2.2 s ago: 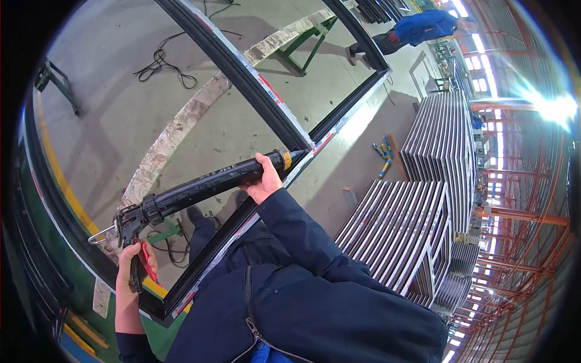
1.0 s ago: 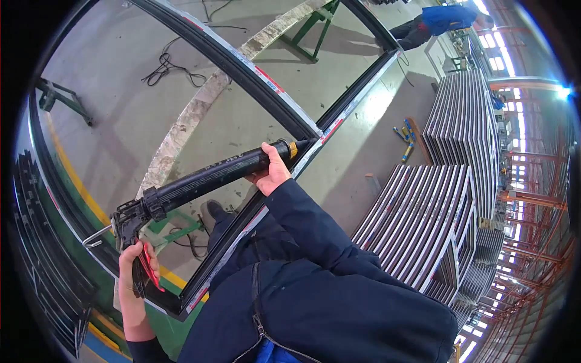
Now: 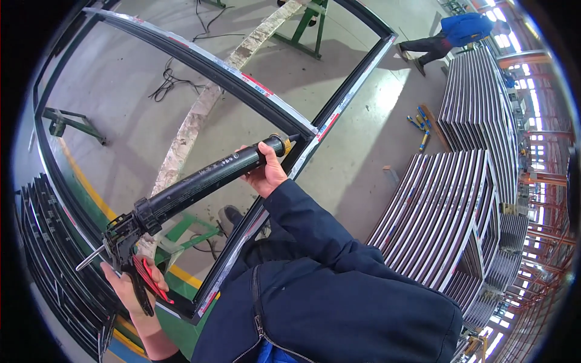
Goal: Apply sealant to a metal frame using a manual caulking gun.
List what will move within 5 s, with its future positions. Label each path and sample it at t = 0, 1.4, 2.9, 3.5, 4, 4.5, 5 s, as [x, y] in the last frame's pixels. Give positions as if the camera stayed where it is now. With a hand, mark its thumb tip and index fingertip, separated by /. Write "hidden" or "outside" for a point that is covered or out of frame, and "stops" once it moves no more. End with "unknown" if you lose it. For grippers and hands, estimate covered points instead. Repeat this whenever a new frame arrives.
black caulking gun with red trigger: [189, 191] [176, 196] [106, 259] [179, 219] [175, 230] stops
right hand: [261, 143]/[246, 147] [287, 127]/[245, 133] [271, 259]/[221, 233] [264, 122]/[247, 132] [214, 138]/[210, 151] [205, 137]/[202, 151] [207, 140]/[206, 153]

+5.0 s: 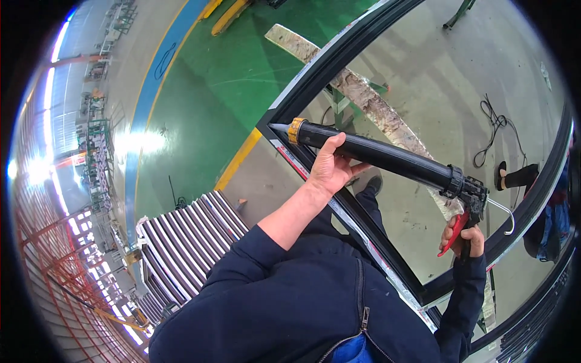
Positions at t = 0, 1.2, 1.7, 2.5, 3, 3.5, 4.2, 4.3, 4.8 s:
black caulking gun with red trigger: [392, 159] [392, 161] [393, 162] [396, 164] [393, 176] [412, 188] [153, 137] [150, 121] [164, 23]
left hand: [344, 135]/[351, 139] [346, 136]/[352, 139] [343, 136]/[351, 139] [338, 134]/[355, 134] [333, 132]/[352, 132] [362, 142]/[385, 136] [122, 128]/[131, 119] [119, 117]/[127, 109] [136, 21]/[151, 15]
right hand: [466, 235]/[454, 222] [462, 232]/[452, 225] [462, 238]/[453, 229] [462, 250]/[455, 240] [448, 260]/[449, 247] [457, 317]/[442, 281] [195, 182]/[198, 172] [186, 165]/[190, 151] [179, 57]/[189, 45]

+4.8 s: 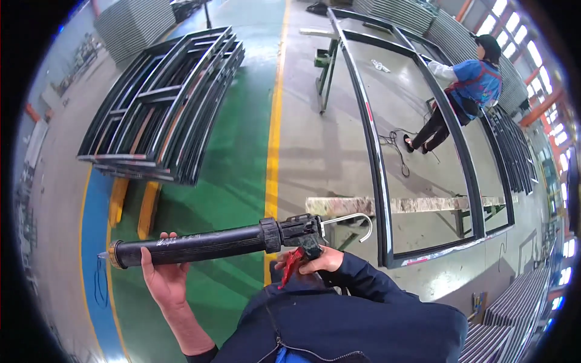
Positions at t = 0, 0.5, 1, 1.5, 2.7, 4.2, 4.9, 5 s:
black caulking gun with red trigger: [218, 244] [225, 109] [311, 56] [359, 45] [371, 55] stops
left hand: [142, 249]/[163, 234] [188, 88]/[203, 92] [299, 35]/[302, 41] [353, 30]/[354, 36] [363, 43]/[364, 48] stops
right hand: [304, 273]/[283, 259] [276, 165]/[268, 155] [326, 109]/[326, 102] [376, 77]/[372, 77] [397, 75]/[392, 77] stops

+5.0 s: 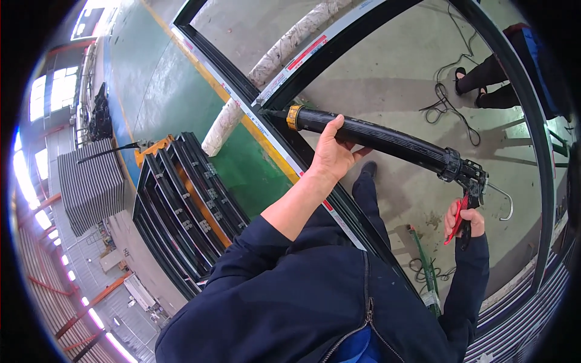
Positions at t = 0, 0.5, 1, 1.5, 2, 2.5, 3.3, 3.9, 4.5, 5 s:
black caulking gun with red trigger: [389, 142] [391, 141] [388, 140] [385, 135] [371, 131] [344, 135] [474, 158] [463, 83] [458, 71] [457, 68]
left hand: [341, 116]/[351, 123] [340, 114]/[351, 121] [339, 112]/[349, 118] [325, 104]/[343, 111] [313, 103]/[335, 107] [292, 106]/[322, 103] [467, 86]/[466, 102] [464, 42]/[456, 47] [461, 34]/[451, 38] [459, 34]/[451, 38]
right hand: [465, 213]/[457, 211] [467, 219]/[459, 217] [468, 227]/[460, 224] [474, 246]/[470, 229] [538, 272]/[478, 276] [511, 333]/[444, 318] [433, 289]/[448, 257] [443, 167]/[445, 148] [439, 151]/[440, 136] [437, 150]/[436, 139]

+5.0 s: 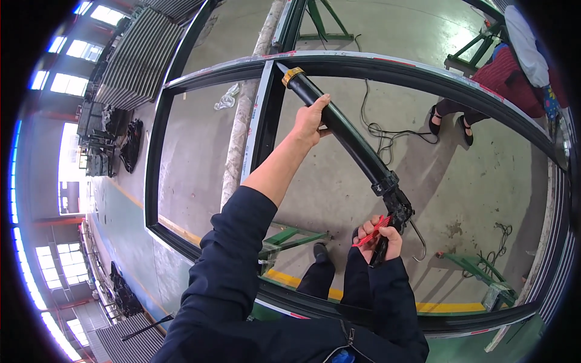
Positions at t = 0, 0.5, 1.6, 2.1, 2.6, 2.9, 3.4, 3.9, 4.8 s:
black caulking gun with red trigger: [349, 137] [351, 136] [350, 136] [351, 136] [355, 135] [359, 133] [358, 129] [353, 118] [320, 95]
left hand: [328, 97]/[327, 106] [331, 97]/[330, 106] [331, 98]/[329, 107] [331, 98]/[331, 107] [332, 96]/[333, 105] [330, 94]/[332, 102] [327, 89]/[332, 99] [311, 85]/[325, 90] [284, 72]/[306, 72]
right hand: [383, 230]/[376, 222] [387, 229]/[380, 225] [388, 223]/[382, 224] [390, 219]/[384, 226] [395, 219]/[390, 227] [401, 218]/[396, 229] [414, 215]/[410, 230] [418, 216]/[415, 231] [395, 218]/[388, 214]

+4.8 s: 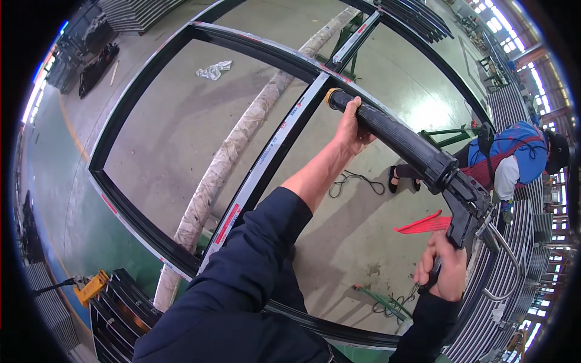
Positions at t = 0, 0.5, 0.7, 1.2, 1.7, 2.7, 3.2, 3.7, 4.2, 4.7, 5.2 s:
black caulking gun with red trigger: [404, 143] [413, 157] [427, 227] outside outside [88, 276] [102, 208] [129, 181] [140, 178] [148, 173] [150, 181]
left hand: [361, 97]/[371, 108] [360, 104]/[381, 116] [397, 161]/[412, 188] outside outside [68, 274]/[80, 267] [56, 191]/[70, 190] [86, 145]/[99, 153] [101, 135]/[111, 147] [109, 126]/[118, 137] [104, 110]/[112, 121]
right hand: [448, 237]/[432, 236] [462, 261]/[434, 252] [403, 326]/[409, 315] outside outside [109, 304]/[108, 286] [135, 227]/[136, 224] [168, 219]/[169, 218] [177, 222]/[178, 218] [182, 220]/[180, 215] [163, 211]/[169, 204]

